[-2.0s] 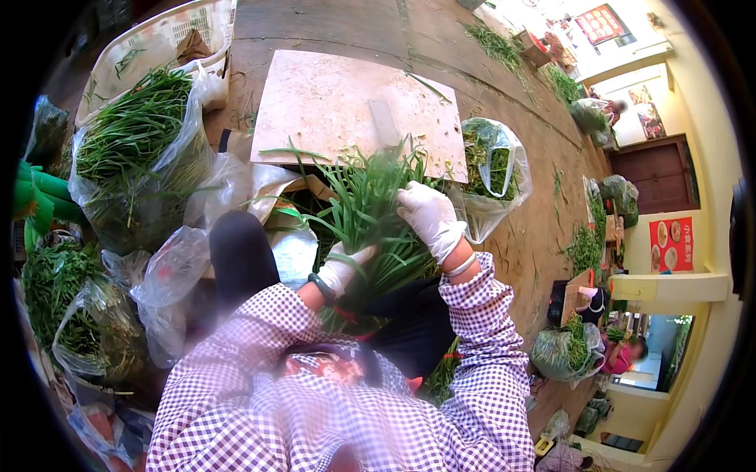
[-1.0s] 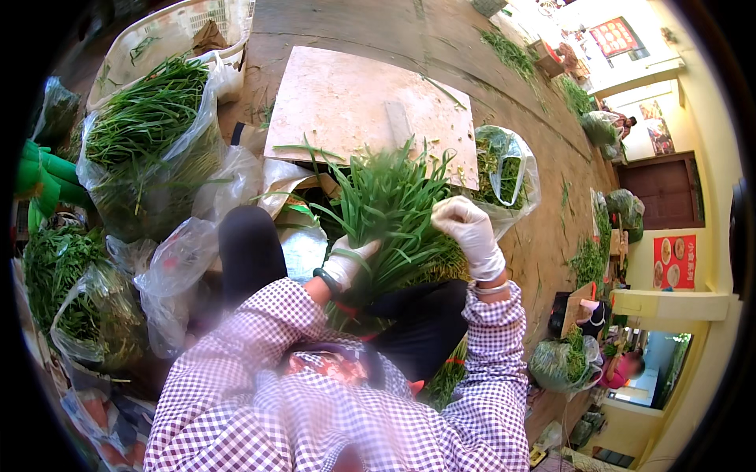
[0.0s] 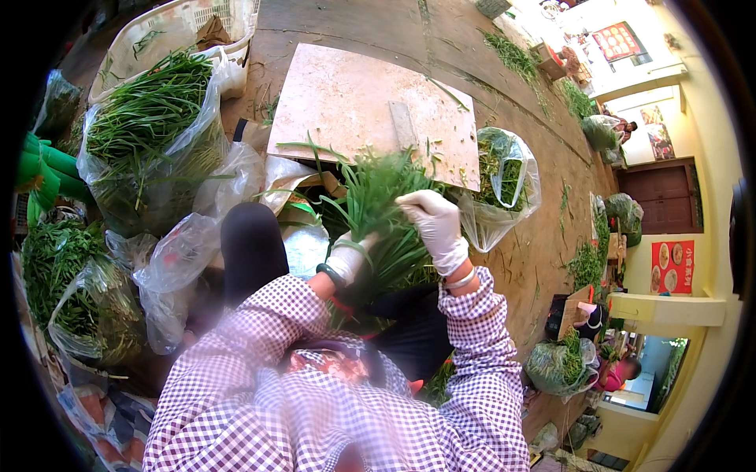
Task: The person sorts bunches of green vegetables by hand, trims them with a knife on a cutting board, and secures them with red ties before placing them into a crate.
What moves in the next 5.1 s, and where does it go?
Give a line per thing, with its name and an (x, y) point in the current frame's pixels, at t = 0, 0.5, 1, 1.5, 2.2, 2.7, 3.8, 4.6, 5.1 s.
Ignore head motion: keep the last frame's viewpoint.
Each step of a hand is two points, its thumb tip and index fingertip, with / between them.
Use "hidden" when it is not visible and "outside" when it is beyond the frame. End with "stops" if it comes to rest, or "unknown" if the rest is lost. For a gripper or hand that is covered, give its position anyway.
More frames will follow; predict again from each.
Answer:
bundle of green vegetables with red tie: (378, 234) (374, 231) (385, 243) (390, 237) (372, 217) (377, 203) (483, 327) (483, 337) (475, 333)
left hand: (379, 234)/(376, 228) (370, 232)/(368, 224) (380, 253)/(377, 243) (378, 245)/(379, 239) (335, 203)/(358, 207) (331, 178)/(358, 175) (450, 340)/(486, 313) (453, 340)/(486, 326) (450, 339)/(483, 328)
right hand: (407, 204)/(407, 199) (406, 239)/(410, 224) (404, 217)/(404, 214) (391, 258)/(399, 243) (409, 270)/(436, 232) (409, 281)/(437, 245) (491, 344)/(499, 332) (508, 367)/(515, 359) (497, 355)/(498, 352)

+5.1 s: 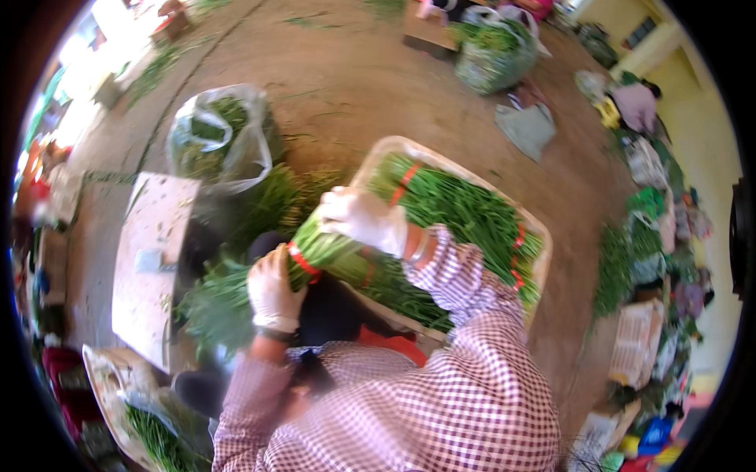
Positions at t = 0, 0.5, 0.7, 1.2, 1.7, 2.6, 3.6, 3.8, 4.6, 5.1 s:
bundle of green vegetables with red tie: (262, 281) (256, 282) (293, 242) (479, 228) (472, 229) (480, 233) (480, 230) (480, 230) (483, 237) (473, 235)
left hand: (299, 280)/(284, 244) (296, 279)/(292, 240) (339, 252)/(349, 211) (427, 283)/(452, 248) (410, 273)/(427, 240) (424, 276)/(440, 245) (431, 281)/(445, 247) (433, 281)/(446, 246) (439, 295)/(461, 257) (429, 306)/(447, 273)
right hand: (325, 227)/(325, 222) (333, 284)/(309, 224) (372, 232)/(364, 204) (520, 274)/(529, 248) (528, 260)/(529, 241) (496, 243)/(505, 233) (472, 217)/(484, 199) (476, 199)/(484, 188) (498, 237)/(507, 234) (490, 251)/(506, 238)

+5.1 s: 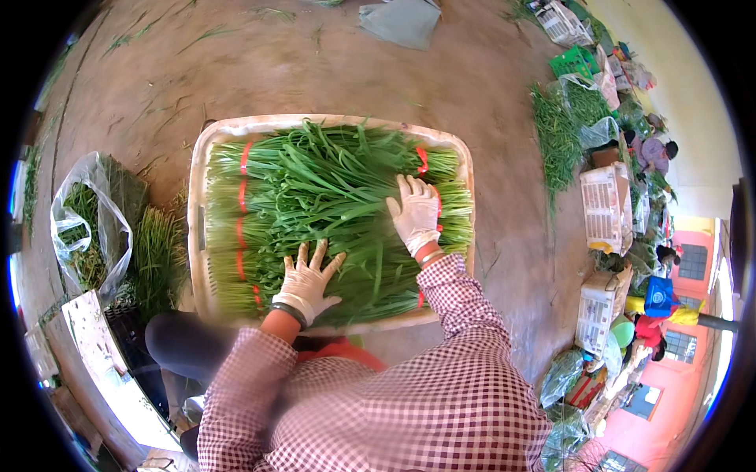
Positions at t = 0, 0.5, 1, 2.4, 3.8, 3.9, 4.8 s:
left hand: (338, 300)/(342, 253) (336, 292)/(342, 249) (320, 300)/(325, 261) outside outside outside outside
right hand: (388, 199)/(403, 174) (391, 189)/(404, 166) (302, 193)/(304, 158) (159, 412)/(155, 418) outside outside outside

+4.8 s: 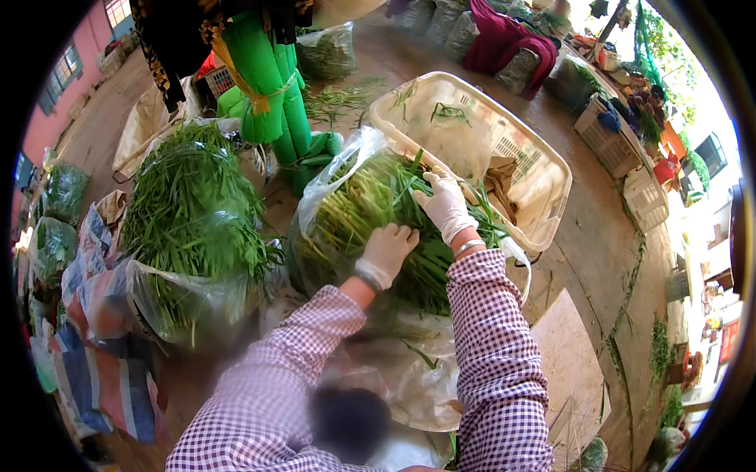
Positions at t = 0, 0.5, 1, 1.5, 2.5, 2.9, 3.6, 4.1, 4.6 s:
untied bunch of green vegetables: (431, 224) (421, 229) (424, 229) (419, 229) (407, 222) (412, 220) (422, 225) (426, 243) (426, 240)
left hand: (404, 247)/(414, 233) (396, 259)/(413, 243) (392, 267)/(412, 243) (388, 212)/(372, 179) (369, 210)/(366, 188) (374, 208)/(369, 187) (402, 232)/(386, 217) (419, 234)/(408, 217) (400, 212)/(404, 198)
right hand: (416, 195)/(427, 175) (389, 203)/(412, 185) (397, 198)/(416, 180) (406, 199)/(424, 185) (373, 212)/(395, 149) (398, 185)/(409, 160) (405, 196)/(417, 171) (399, 233)/(419, 182) (414, 204)/(421, 184)

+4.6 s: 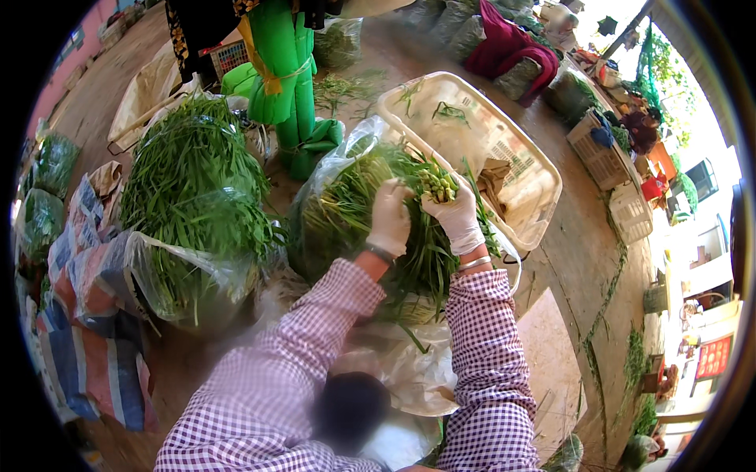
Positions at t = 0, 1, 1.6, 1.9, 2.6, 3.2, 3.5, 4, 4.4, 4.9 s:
untied bunch of green vegetables: (432, 230) (571, 374) outside outside (584, 413) (577, 406) (566, 406) (575, 455) outside outside
left hand: (407, 203)/(412, 190) (411, 205)/(413, 181) (483, 462)/(498, 464) (504, 463)/(505, 462) (585, 406)/(588, 406) (571, 417)/(586, 387) (538, 409)/(537, 381) (510, 426)/(511, 421) (469, 453)/(482, 439) (418, 431)/(421, 423)
right hand: (424, 196)/(431, 178) (630, 390)/(630, 371) outside outside (566, 423)/(589, 406) (585, 393)/(590, 385) (596, 394)/(594, 392) (608, 446)/(607, 444) outside unknown

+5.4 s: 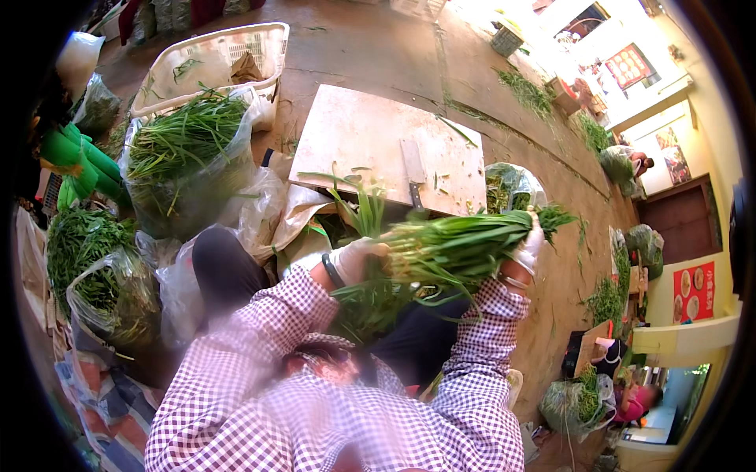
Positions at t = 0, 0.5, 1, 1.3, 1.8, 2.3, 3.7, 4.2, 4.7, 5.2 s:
untied bunch of green vegetables: (467, 240) (457, 232) (458, 225) (454, 221) (462, 230) (482, 243) (480, 248) (454, 258) (443, 259) (422, 258)
left hand: (386, 244)/(422, 233) (391, 230)/(401, 234) (394, 239)/(413, 241) (411, 260)/(412, 262) (387, 240)/(397, 239) (363, 261)/(361, 265) (348, 250)/(350, 260) (380, 237)/(412, 251) (389, 242)/(418, 248) (388, 252)/(393, 247)
right hand: (530, 209)/(525, 206) (524, 201)/(519, 198) (523, 206)/(517, 205) (522, 204)/(516, 201) (532, 204)/(528, 201) (548, 210)/(544, 207) (553, 226)/(548, 221) (509, 226)/(506, 221) (488, 221)/(479, 221) (479, 229)/(472, 226)

